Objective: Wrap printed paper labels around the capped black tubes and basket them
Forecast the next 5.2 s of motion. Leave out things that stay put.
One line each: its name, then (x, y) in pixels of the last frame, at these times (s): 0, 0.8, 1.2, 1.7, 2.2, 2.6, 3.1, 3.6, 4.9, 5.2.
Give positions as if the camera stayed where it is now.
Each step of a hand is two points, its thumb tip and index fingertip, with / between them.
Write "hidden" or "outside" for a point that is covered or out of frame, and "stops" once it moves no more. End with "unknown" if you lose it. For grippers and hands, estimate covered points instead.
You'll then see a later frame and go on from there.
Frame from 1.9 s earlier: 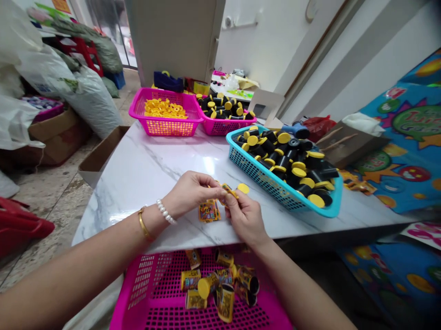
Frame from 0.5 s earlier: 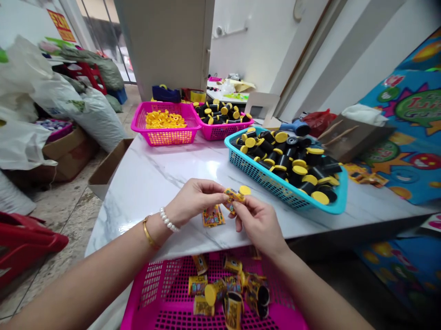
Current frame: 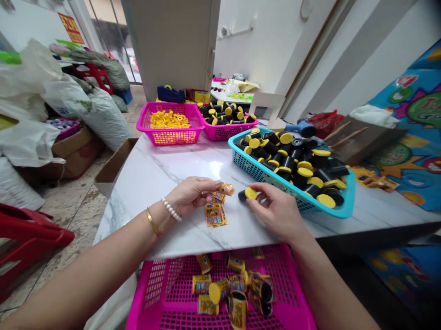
black tube with yellow cap: (247, 194) (238, 190) (235, 193) (221, 172) (213, 170) (211, 174) (207, 176) (209, 176) (211, 182) (213, 182)
yellow printed label sleeve: (225, 190) (221, 188) (221, 189) (209, 170) (205, 170) (206, 175) (204, 176) (207, 176) (210, 182) (213, 182)
left hand: (223, 183)/(222, 189) (223, 181)/(222, 186) (223, 181)/(221, 186) (209, 162)/(209, 172) (211, 172)/(211, 170) (211, 175)/(210, 174) (213, 178)/(211, 175) (212, 171)/(211, 174) (211, 173)/(216, 182) (212, 169)/(218, 183)
right hand: (251, 197)/(250, 187) (242, 196)/(247, 186) (238, 198)/(245, 189) (224, 176)/(228, 171) (215, 176)/(215, 168) (216, 171)/(213, 157) (215, 183)/(212, 173) (212, 180)/(214, 173) (219, 177)/(216, 175) (212, 189)/(207, 170)

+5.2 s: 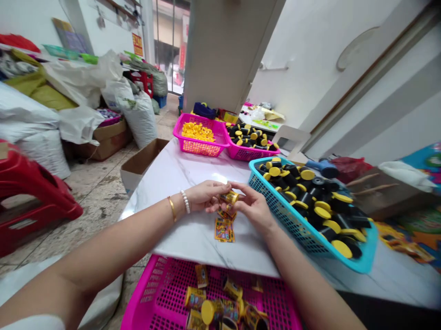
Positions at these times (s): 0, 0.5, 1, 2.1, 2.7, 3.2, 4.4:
black tube with yellow cap: (231, 197) (239, 298) hidden hidden hidden hidden hidden
yellow printed label sleeve: (230, 197) (236, 299) hidden hidden hidden hidden hidden
yellow printed label sleeve: hidden hidden hidden hidden (229, 208) (230, 209) (247, 206)
left hand: (233, 185)/(233, 199) (225, 193)/(223, 196) (225, 196)/(222, 199) (223, 195)/(221, 198) (224, 196)/(222, 198) (226, 204)/(226, 206) (244, 202)/(245, 207)
right hand: (228, 203)/(226, 185) (262, 311)/(245, 270) (337, 173)/(326, 171) unknown

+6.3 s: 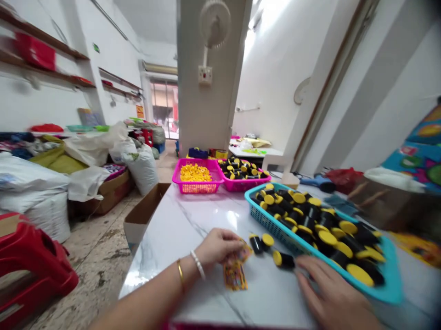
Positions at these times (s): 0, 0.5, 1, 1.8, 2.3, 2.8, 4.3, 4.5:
black tube with yellow cap: (283, 260) (276, 272) (253, 234) (249, 235) (251, 238) (256, 237) (244, 243) (249, 243)
yellow printed label sleeve: (242, 252) (239, 241) (238, 235) (238, 234) (238, 237) (241, 233) (236, 232) (240, 233)
left hand: (248, 245)/(245, 249) (239, 234)/(240, 237) (238, 230)/(239, 233) (237, 230)/(238, 233) (238, 231)/(237, 235) (237, 226)/(235, 229) (239, 230)/(232, 216) (236, 224)/(228, 216)
right hand: (300, 276)/(291, 261) (282, 281)/(270, 261) (254, 236)/(253, 232) (247, 238)/(254, 231) (252, 237)/(255, 233) (255, 241)/(261, 232) (244, 230)/(241, 239) (242, 231)/(245, 239)

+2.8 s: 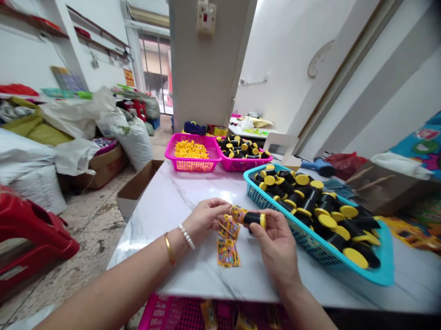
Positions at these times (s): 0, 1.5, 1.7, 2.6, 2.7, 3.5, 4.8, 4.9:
black tube with yellow cap: (254, 220) (242, 225) (247, 225) (251, 223) (250, 223) (243, 211) (235, 218) (233, 216)
yellow printed label sleeve: (238, 214) (233, 214) (238, 215) (237, 214) (234, 215) (228, 208) (232, 218) (231, 216)
left hand: (235, 207)/(232, 210) (237, 213)/(229, 197) (234, 207)/(226, 197) (235, 212)/(233, 213) (235, 211)/(232, 214) (229, 204)/(230, 204) (236, 213)/(234, 216) (234, 213)/(233, 217)
right hand: (253, 224)/(260, 215) (243, 212)/(238, 220) (240, 213)/(242, 220) (236, 220)/(236, 225) (235, 221)/(236, 226) (243, 214)/(245, 206) (241, 223)/(239, 212) (240, 225)/(238, 212)

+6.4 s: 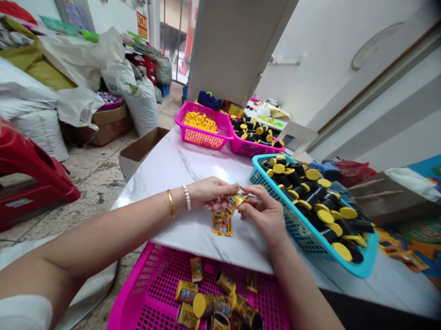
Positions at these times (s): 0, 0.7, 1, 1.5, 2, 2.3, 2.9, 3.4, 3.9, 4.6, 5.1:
black tube with yellow cap: (236, 201) (216, 301) (225, 287) stops
yellow printed label sleeve: (234, 202) (213, 302) (224, 286) stops
yellow printed label sleeve: hidden (230, 203) (232, 203) (245, 192) (227, 210) (234, 195) (228, 184) (246, 173) (240, 182) (244, 181) (233, 181)
left hand: (242, 185)/(234, 201) (227, 198)/(226, 198) (232, 194)/(230, 199) (236, 182)/(234, 180) (233, 195)/(232, 196) (233, 185)/(231, 188) (228, 185)/(229, 187) (233, 168)/(226, 173) (240, 179)/(240, 181) (237, 172)/(236, 177) (238, 179)/(231, 183)
right hand: (241, 204)/(242, 191) (239, 290)/(230, 269) (258, 207)/(252, 210) (252, 188)/(252, 200) (236, 201)/(236, 215) (239, 199)/(235, 210) (246, 196)/(249, 187) (248, 168)/(243, 182) (245, 177)/(241, 192) (252, 177)/(247, 192) (246, 184)/(242, 187)

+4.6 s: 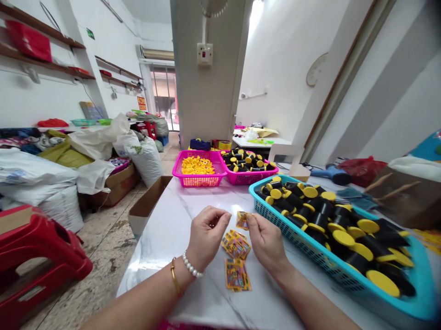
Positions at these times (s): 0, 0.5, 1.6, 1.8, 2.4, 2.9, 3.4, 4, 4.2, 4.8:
black tube with yellow cap: hidden hidden (252, 227) (249, 230) (248, 234) (237, 230) (235, 229) (244, 244) (245, 239) (242, 244)
yellow printed label sleeve: (243, 220) (232, 223) (235, 225) (234, 226) (237, 229) (231, 228) (233, 229) (242, 244) (242, 239) (241, 245)
left hand: (232, 215)/(233, 219) (236, 220)/(232, 225) (233, 221)/(233, 222) (235, 221)/(234, 224) (234, 222)/(234, 225) (239, 230)/(239, 227) (234, 223)/(233, 228) (243, 229)/(239, 242) (242, 227)/(244, 233) (243, 232)/(239, 242)
right hand: (248, 215)/(250, 231) (245, 224)/(244, 226) (258, 228)/(255, 225) (253, 228)/(255, 229) (247, 237)/(253, 232) (242, 237)/(240, 222) (241, 237)/(238, 226) (247, 239)/(239, 228) (252, 238)/(246, 232) (246, 247)/(241, 223)

